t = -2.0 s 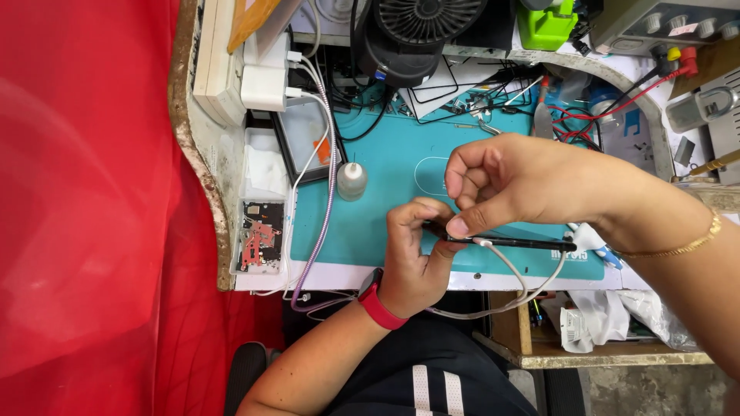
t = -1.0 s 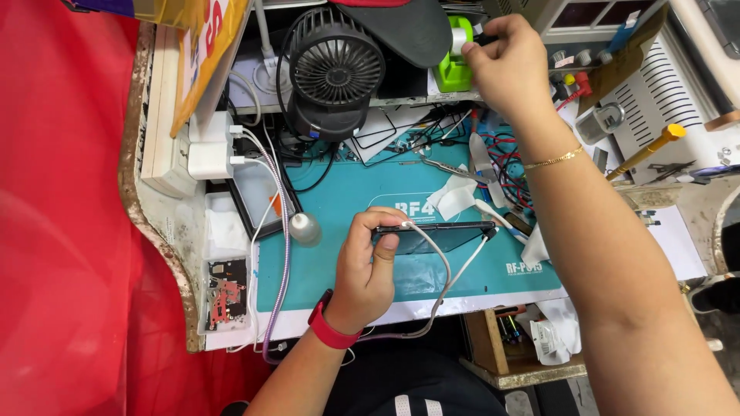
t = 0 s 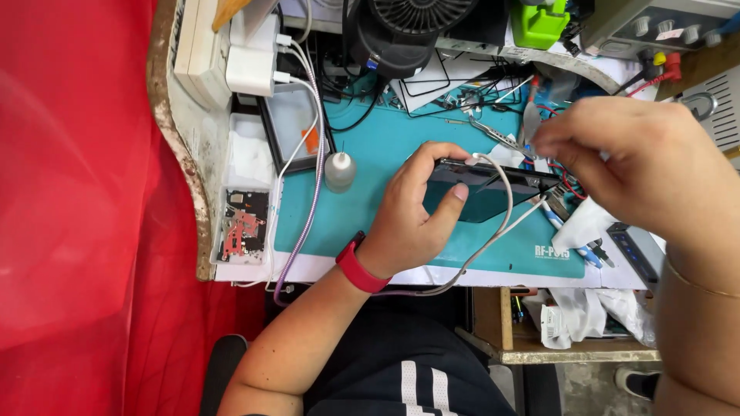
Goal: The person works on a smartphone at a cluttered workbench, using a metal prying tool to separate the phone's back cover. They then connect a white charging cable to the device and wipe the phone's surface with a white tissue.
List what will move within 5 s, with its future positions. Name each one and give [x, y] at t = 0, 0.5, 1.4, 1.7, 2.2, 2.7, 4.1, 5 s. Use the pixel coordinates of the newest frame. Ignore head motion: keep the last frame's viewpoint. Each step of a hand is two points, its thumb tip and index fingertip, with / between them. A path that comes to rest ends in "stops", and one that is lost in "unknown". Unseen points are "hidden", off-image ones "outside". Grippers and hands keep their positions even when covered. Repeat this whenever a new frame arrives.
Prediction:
black smartphone: [488, 188] [468, 184] [484, 184] [486, 184] [487, 185] [476, 178] [490, 198] [467, 235]
white charging cable: [468, 261] [449, 266] [472, 250] [476, 245] [473, 250] [463, 255] [464, 277] [487, 296]
left hand: [459, 187]/[466, 159] [457, 199]/[461, 155] [469, 189]/[462, 154] [468, 187]/[464, 151] [468, 189]/[465, 153] [461, 183]/[460, 142] [474, 187]/[463, 173] [468, 232]/[456, 226]
right hand: [554, 141]/[544, 147] [501, 153]/[472, 113] [583, 126]/[590, 124] [616, 133]/[623, 121] [587, 141]/[590, 138] [522, 156]/[516, 144] [546, 164]/[568, 98] [481, 220]/[500, 217]

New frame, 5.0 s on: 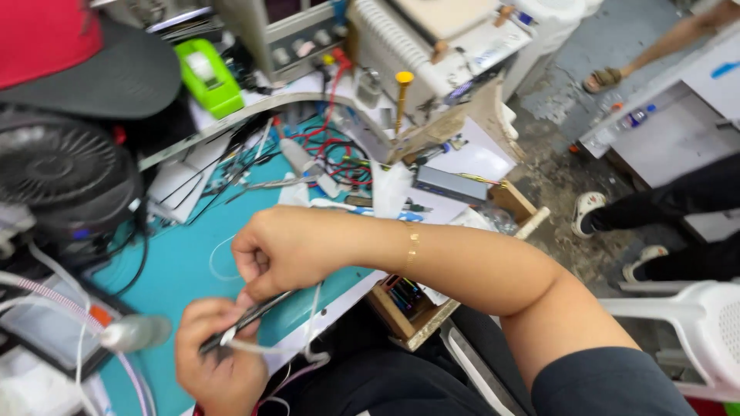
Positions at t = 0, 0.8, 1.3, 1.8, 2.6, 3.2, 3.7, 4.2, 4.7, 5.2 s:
black smartphone: [252, 318] [266, 283] [275, 259] [228, 287] [248, 281] [235, 274] [216, 281] [212, 280] [232, 280] [253, 292]
white charging cable: [306, 350] [304, 329] [302, 315] [255, 358] [267, 350] [258, 355] [252, 355] [253, 353] [255, 354] [272, 357]
right hand: [243, 304]/[261, 286] [553, 128]/[547, 129] [393, 197]/[376, 167] [249, 308]/[193, 249] [223, 94]/[226, 97] [272, 176]/[265, 190] [250, 238]/[178, 251] [264, 231]/[184, 244] [241, 234]/[186, 206] [263, 273]/[281, 276]

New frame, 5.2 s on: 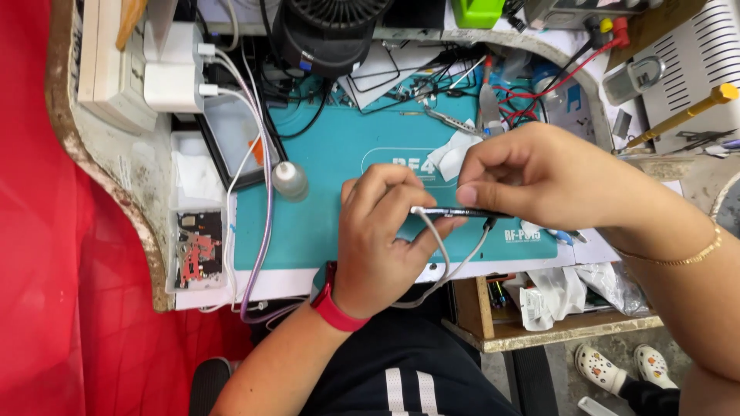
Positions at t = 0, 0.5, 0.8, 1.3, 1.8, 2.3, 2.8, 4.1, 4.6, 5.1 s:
black smartphone: [457, 213] [457, 210] [489, 209] [496, 199] [483, 168] [476, 178] [476, 176] [475, 194] [459, 175] [472, 201]
white charging cable: [439, 283] [443, 284] [454, 279] [451, 276] [438, 256] [443, 258] [444, 260] [466, 257] [431, 261] [406, 273]
left hand: [462, 219]/[430, 208] [468, 216]/[444, 193] [466, 209]/[474, 206] [482, 189]/[477, 200] [472, 173]/[472, 159] [504, 176]/[458, 160] [505, 164]/[459, 159] [504, 198]/[480, 165] [462, 177]/[451, 163] [413, 231]/[385, 185]
right hand: [457, 199]/[470, 213] [534, 9]/outside outside [502, 12]/[502, 17] [553, 167]/[532, 130] [517, 163]/[458, 130] [513, 153]/[453, 132] [521, 162]/[478, 170] [481, 200]/[473, 191] [529, 188]/[524, 193]

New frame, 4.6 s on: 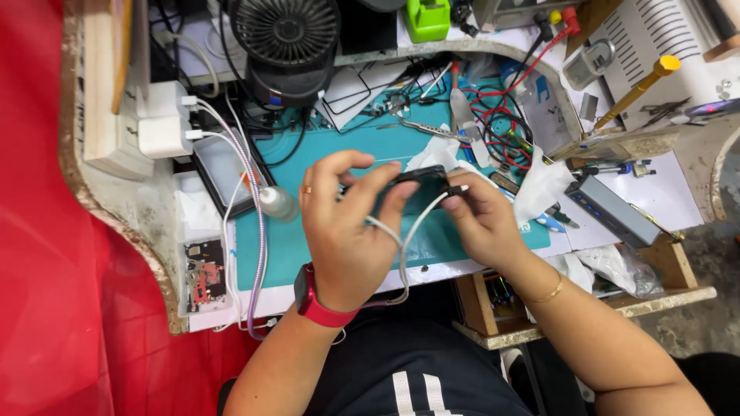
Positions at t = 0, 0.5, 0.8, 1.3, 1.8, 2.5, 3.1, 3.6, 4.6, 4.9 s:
black smartphone: [419, 178] [430, 200] [408, 200] [426, 208] [412, 223] [399, 245] [402, 240] [400, 225] [403, 224] [394, 212]
white charging cable: [402, 260] [379, 274] [367, 274] [369, 272] [368, 271] [344, 312] [338, 314] [339, 305] [356, 277] [356, 272]
white tissue: [540, 188] [540, 188] [540, 188] [540, 188] [542, 188] [358, 162] stops
needle-tip squeeze bottle: [277, 203] [277, 203] [277, 203] [277, 203] [277, 203] [277, 203] [290, 177] [394, 131] [619, 154] [635, 216]
left hand: [410, 180]/[397, 169] [369, 234]/[338, 196] [370, 202]/[379, 193] [371, 222]/[375, 198] [361, 235]/[371, 224] [350, 263]/[364, 260] [341, 260]/[358, 251] [355, 239]/[358, 225] [347, 238]/[351, 216] [342, 227]/[342, 220]
right hand: [450, 198]/[444, 190] [476, 182]/[476, 186] [443, 191]/[441, 184] [573, 34]/[557, 101] [537, 212]/[544, 193] [372, 129]/[366, 108] [295, 191]/[279, 166] [415, 127]/[395, 114] [614, 164]/[644, 143] [619, 224]/[654, 215]

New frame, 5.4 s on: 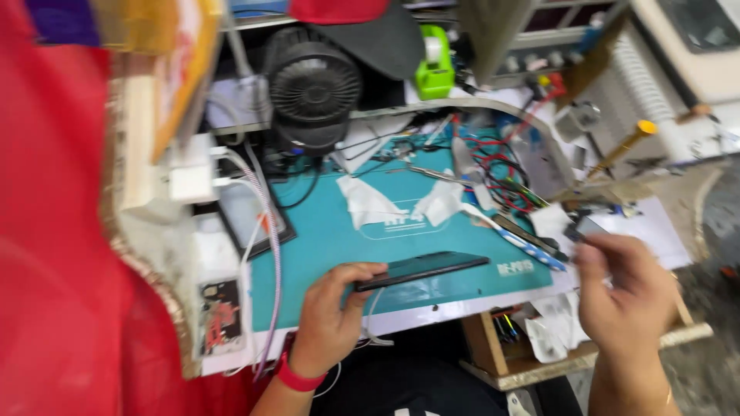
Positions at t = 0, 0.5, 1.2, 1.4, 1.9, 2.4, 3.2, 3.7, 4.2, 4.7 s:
black smartphone: [421, 269] [423, 273] [406, 260] [412, 264] [404, 262] [414, 258] [379, 263] [393, 262] [403, 257] [408, 258]
white charging cable: [369, 321] [360, 336] [358, 340] [361, 340] [365, 332] [368, 333] [369, 328] stops
white tissue: [368, 201] [371, 206] [430, 246] [428, 259] [418, 253] [375, 259] [391, 256] [410, 253] [419, 250] [426, 250]
left hand: [368, 283]/[371, 280] [367, 285]/[369, 281] [376, 277]/[382, 251] [391, 277]/[398, 258] [390, 272]/[397, 256] [379, 267]/[393, 260] [387, 267]/[389, 253] [390, 267]/[398, 254] stops
right hand: [587, 247]/[590, 240] [370, 200]/[379, 198] [453, 263]/[430, 255] [444, 265]/[436, 259] [429, 261]/[423, 263] [393, 272]/[370, 266] [411, 272]/[385, 254] [428, 259]/[402, 252] [425, 256]/[419, 257] [428, 255]/[427, 258]

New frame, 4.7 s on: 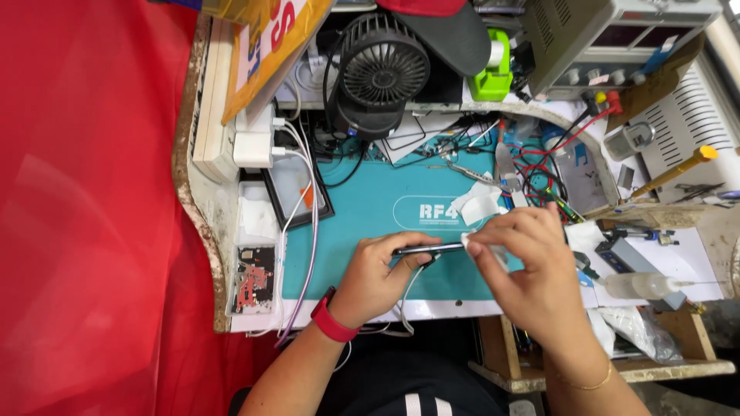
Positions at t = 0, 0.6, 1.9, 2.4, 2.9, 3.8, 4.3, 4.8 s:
white charging cable: [402, 306] [408, 298] [423, 290] [422, 291] [422, 293] [425, 288] [417, 290] [412, 296]
white tissue: [469, 240] [533, 228] [537, 266] [537, 266] [537, 266] [537, 266] [533, 268] [522, 232]
needle-tip squeeze bottle: [636, 285] [636, 285] [636, 285] [605, 288] [616, 291] [656, 290] stops
right hand: [471, 245]/[469, 248] [544, 228]/[540, 228] [638, 283]/[730, 291] [619, 304]/[611, 270] [628, 298]/[617, 275] [560, 271]/[569, 258] [552, 261]/[551, 264] [525, 244]/[519, 233]

